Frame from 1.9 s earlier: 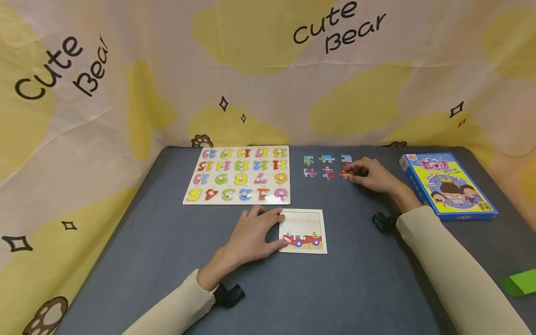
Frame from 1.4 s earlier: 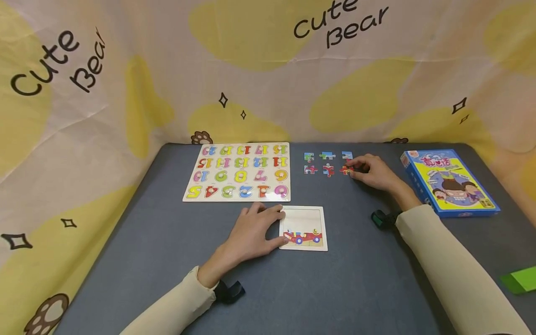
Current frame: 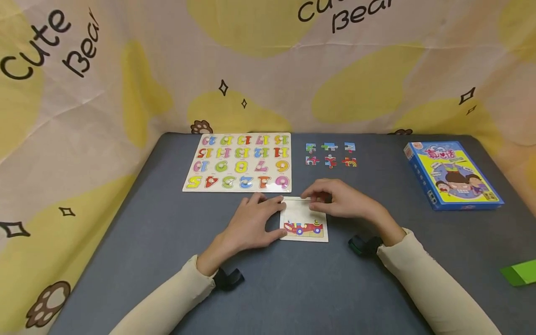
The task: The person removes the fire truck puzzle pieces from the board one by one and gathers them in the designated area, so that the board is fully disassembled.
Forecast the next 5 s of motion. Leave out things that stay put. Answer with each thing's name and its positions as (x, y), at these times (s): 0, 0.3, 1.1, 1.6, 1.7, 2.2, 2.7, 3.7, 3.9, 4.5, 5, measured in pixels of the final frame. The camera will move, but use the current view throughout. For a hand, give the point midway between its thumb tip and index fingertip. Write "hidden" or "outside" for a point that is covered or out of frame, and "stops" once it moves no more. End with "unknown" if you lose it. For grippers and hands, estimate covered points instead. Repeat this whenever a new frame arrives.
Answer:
corner jigsaw piece with striped truck front: (290, 229) (290, 229) (290, 228) (290, 228) (290, 228) (290, 226) (291, 226) (302, 204) (307, 194) (312, 182) (312, 179)
right hand: (303, 204) (290, 223) (291, 225) (292, 224) (292, 225) (290, 229) (290, 230) (301, 206) (305, 196) (310, 184) (311, 180)

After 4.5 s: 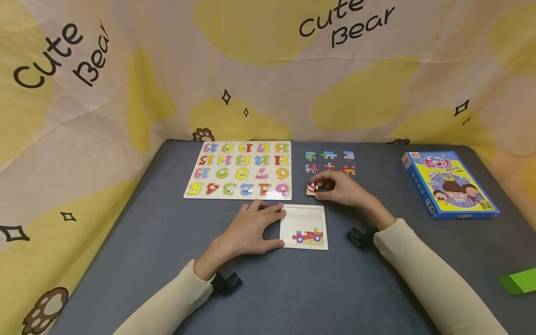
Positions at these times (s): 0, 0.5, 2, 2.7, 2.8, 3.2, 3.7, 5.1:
right hand: (310, 191) (311, 187) (313, 183) (307, 203) (306, 206) (300, 221) (300, 233) (303, 235)

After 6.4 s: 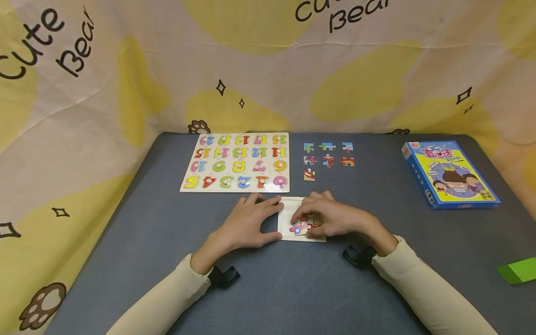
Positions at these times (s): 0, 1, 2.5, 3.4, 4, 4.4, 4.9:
edge jigsaw piece with blue front wheel: (300, 229) (310, 207) (327, 180) (327, 178) stops
right hand: (297, 231) (307, 209) (325, 182) (330, 179) (330, 175) (325, 180) (306, 209)

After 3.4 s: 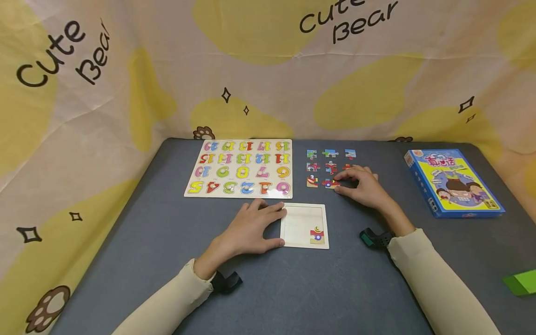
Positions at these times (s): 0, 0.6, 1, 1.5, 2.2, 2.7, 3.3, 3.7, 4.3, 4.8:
corner jigsaw piece with blue rear wheel: (317, 236) (317, 236) (317, 236) (317, 236) (317, 236) (317, 235) (316, 235) (316, 234) (316, 230) (325, 213)
right hand: (333, 185) (333, 181) (327, 186) (309, 215) (309, 236) (312, 237) (312, 237) (312, 239) (312, 234) (321, 216)

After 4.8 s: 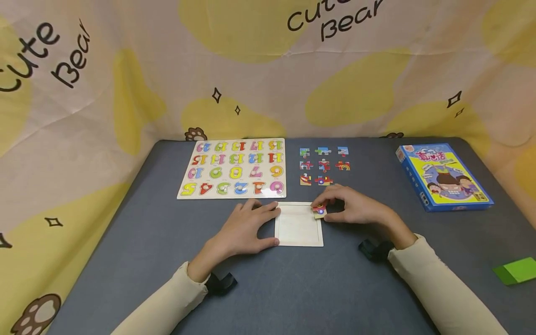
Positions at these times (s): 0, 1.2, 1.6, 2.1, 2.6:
corner jigsaw piece with blue rear wheel: (319, 211) (345, 185) stops
right hand: (315, 214) (342, 186) (343, 181) stops

